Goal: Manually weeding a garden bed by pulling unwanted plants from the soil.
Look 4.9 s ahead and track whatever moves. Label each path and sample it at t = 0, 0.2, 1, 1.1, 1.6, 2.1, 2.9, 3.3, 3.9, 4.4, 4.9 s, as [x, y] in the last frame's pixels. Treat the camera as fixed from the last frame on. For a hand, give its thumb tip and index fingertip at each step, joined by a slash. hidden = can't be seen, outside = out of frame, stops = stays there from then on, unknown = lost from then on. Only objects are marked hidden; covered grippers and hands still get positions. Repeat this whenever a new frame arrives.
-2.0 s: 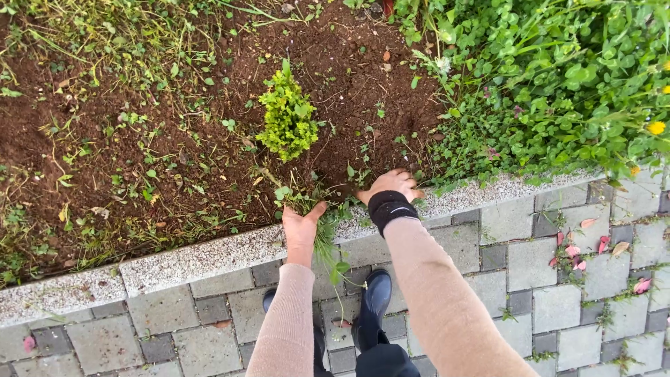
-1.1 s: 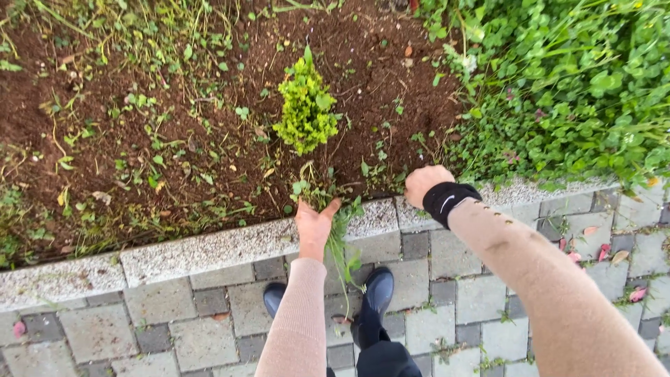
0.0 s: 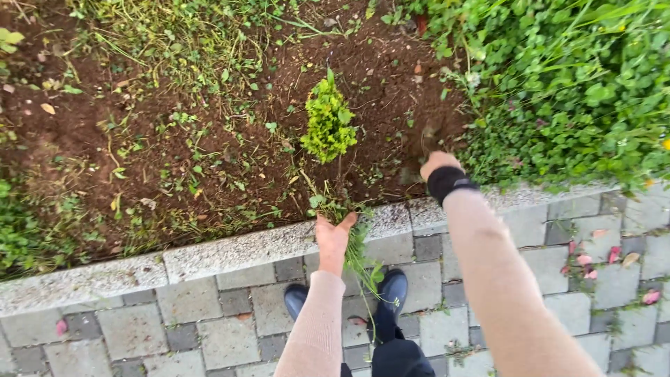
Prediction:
bunch of leafy green weeds: [339, 216] [335, 219] [333, 225] [337, 221] [335, 226] [331, 228] [332, 225] [334, 224] [377, 190] [393, 194] [401, 187]
small weed clump with muddy roots: [429, 153] [440, 157] [411, 189] [423, 183] [403, 187] [419, 174] [391, 163] [444, 153] [387, 167] hidden hidden
left hand: [351, 227]/[331, 216] [349, 227]/[327, 220] [345, 231]/[321, 224] [347, 229]/[322, 223] [343, 234]/[323, 225] [343, 233]/[318, 229] [348, 230]/[327, 226] [346, 228]/[328, 223] [393, 191]/[376, 187] [406, 191]/[376, 188] [416, 192]/[391, 180]
right hand: [426, 152]/[433, 149] [424, 171]/[435, 174] [396, 197]/[407, 201] [398, 196]/[407, 202] [397, 189]/[402, 191] [403, 190]/[408, 189] [376, 177]/[383, 178] [427, 165]/[433, 171] [390, 181]/[372, 174] [441, 159]/[431, 136] [456, 148]/[467, 110]

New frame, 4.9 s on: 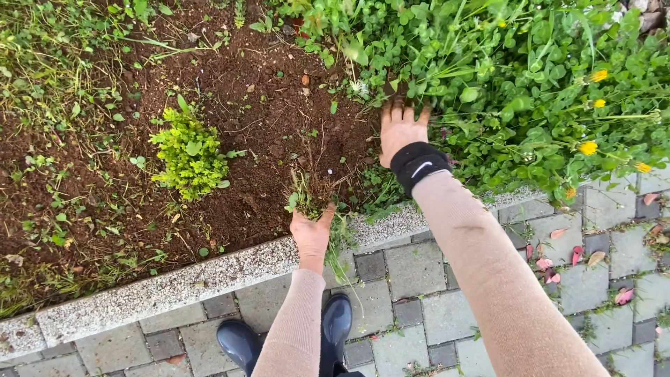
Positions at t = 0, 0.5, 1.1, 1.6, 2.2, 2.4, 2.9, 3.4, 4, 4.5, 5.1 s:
left hand: [334, 208]/[308, 197] [337, 211]/[313, 202] [337, 203]/[302, 202] [311, 204]/[308, 201] [333, 211]/[307, 213] [328, 216]/[309, 211] [333, 212]/[313, 212] [326, 212]/[302, 216] [311, 214]/[296, 214] [312, 215]/[305, 225] [323, 213]/[306, 206]
right hand: [382, 150]/[388, 105] [393, 129]/[399, 128] [406, 142]/[410, 142] [338, 197]/[343, 191] [392, 160]/[422, 118] [411, 138]/[419, 133] [402, 156]/[415, 151] [344, 191]/[360, 170] [352, 194]/[352, 187] [368, 208]/[389, 184] [353, 204]/[359, 190]

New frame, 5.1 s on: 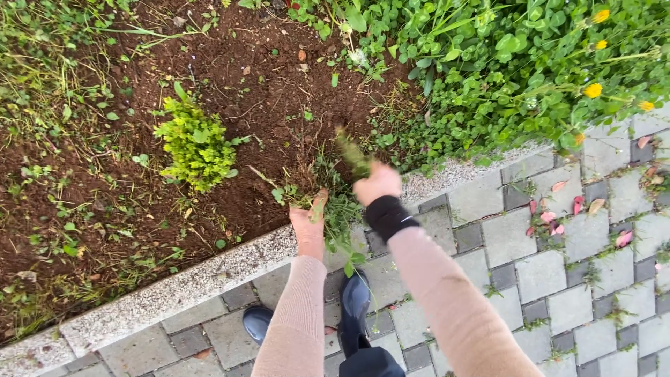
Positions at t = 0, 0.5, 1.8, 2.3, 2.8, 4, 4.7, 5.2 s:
bunch of leafy green weeds: [321, 198] [320, 204] [322, 199] [317, 207] [312, 206] [314, 206] [314, 201] [303, 183]
left hand: [328, 201]/[309, 198] [326, 210]/[302, 204] [329, 204]/[304, 207] [324, 207]/[299, 204] [320, 203]/[291, 202] [321, 208]/[298, 205] [323, 191]/[292, 204] [323, 178]/[310, 197]
right hand: [358, 188]/[362, 173] [372, 168]/[375, 142] [371, 189]/[375, 180] [397, 165]/[404, 133] [414, 141]/[421, 123] [405, 158]/[410, 138] [333, 183]/[337, 165] [316, 201]/[317, 181]

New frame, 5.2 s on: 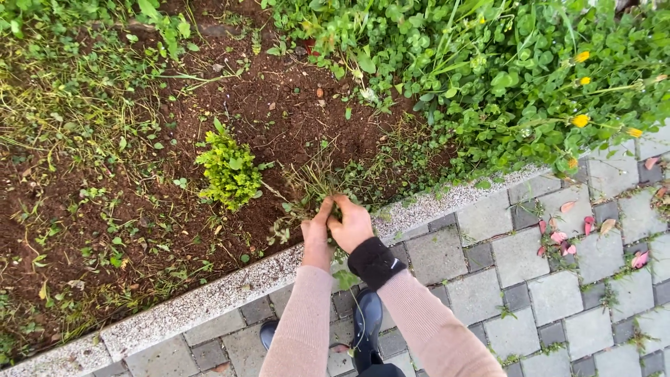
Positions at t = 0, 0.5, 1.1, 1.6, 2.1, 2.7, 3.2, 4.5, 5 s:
bunch of leafy green weeds: [317, 201] [335, 192] [322, 154] [320, 155] [328, 146] [318, 134] [319, 123] [317, 127] [319, 129]
left hand: [335, 196]/[324, 213] [354, 188]/[334, 204] [333, 144]/[304, 159] [329, 141]/[303, 164] [335, 138]/[310, 157] [333, 133]/[308, 139] [330, 110]/[299, 134] [329, 118]/[303, 141] [335, 133]/[315, 138]
right hand: [329, 217]/[330, 199] [348, 221]/[345, 209] [381, 117]/[375, 78] [386, 82]/[388, 76] [389, 157]/[391, 146] [379, 64]/[389, 44] [360, 145]/[363, 134] [398, 63]/[401, 67] [407, 57]/[416, 59]

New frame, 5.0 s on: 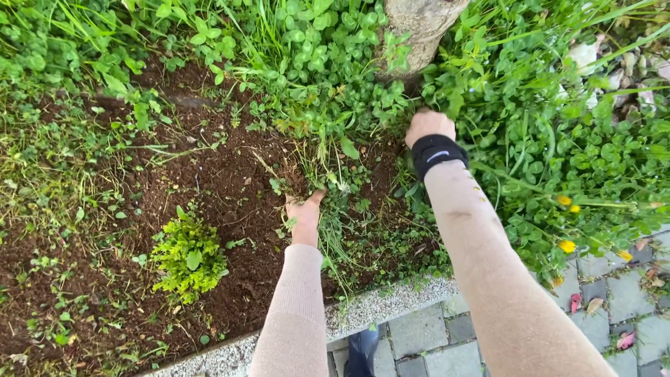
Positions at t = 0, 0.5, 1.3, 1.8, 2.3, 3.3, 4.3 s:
bunch of leafy green weeds: [316, 196] [323, 219] [328, 219] [328, 220] [329, 218] [330, 221] [293, 219]
left hand: [332, 204]/[311, 202] [338, 240]/[331, 217] [332, 219]/[313, 220] [329, 219]/[312, 227] [330, 222]/[316, 225] [329, 225]/[306, 225] [310, 230]/[281, 227]
right hand: [414, 135]/[423, 136] [351, 201]/[361, 202] [370, 178]/[377, 165] [412, 141]/[427, 124] [417, 132]/[421, 132] [375, 196]/[379, 204] [317, 226]/[313, 224]

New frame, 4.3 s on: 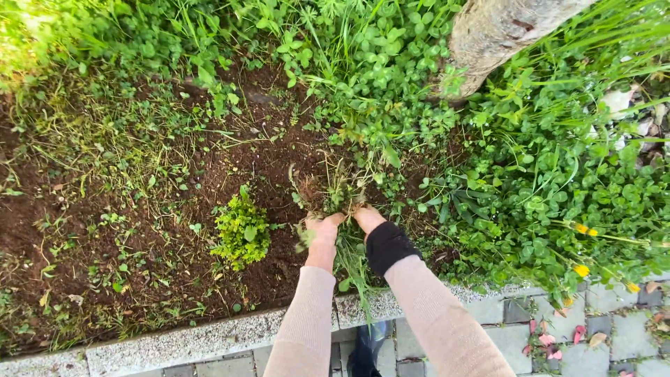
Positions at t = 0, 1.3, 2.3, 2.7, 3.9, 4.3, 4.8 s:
bunch of leafy green weeds: [335, 207] [336, 191] [343, 197] [357, 191] [357, 198] [353, 194] [353, 205]
left hand: [350, 220]/[321, 214] [337, 198]/[311, 192] [342, 187]/[312, 190] [368, 192]/[321, 183] [343, 203]/[316, 188] [344, 199]/[314, 188] [339, 207]/[312, 193]
right hand: [356, 218]/[352, 216] [381, 116]/[385, 115] [353, 193]/[366, 198] [367, 169]/[378, 171] [403, 120]/[409, 120] [376, 206]/[385, 200] [405, 145]/[405, 113]

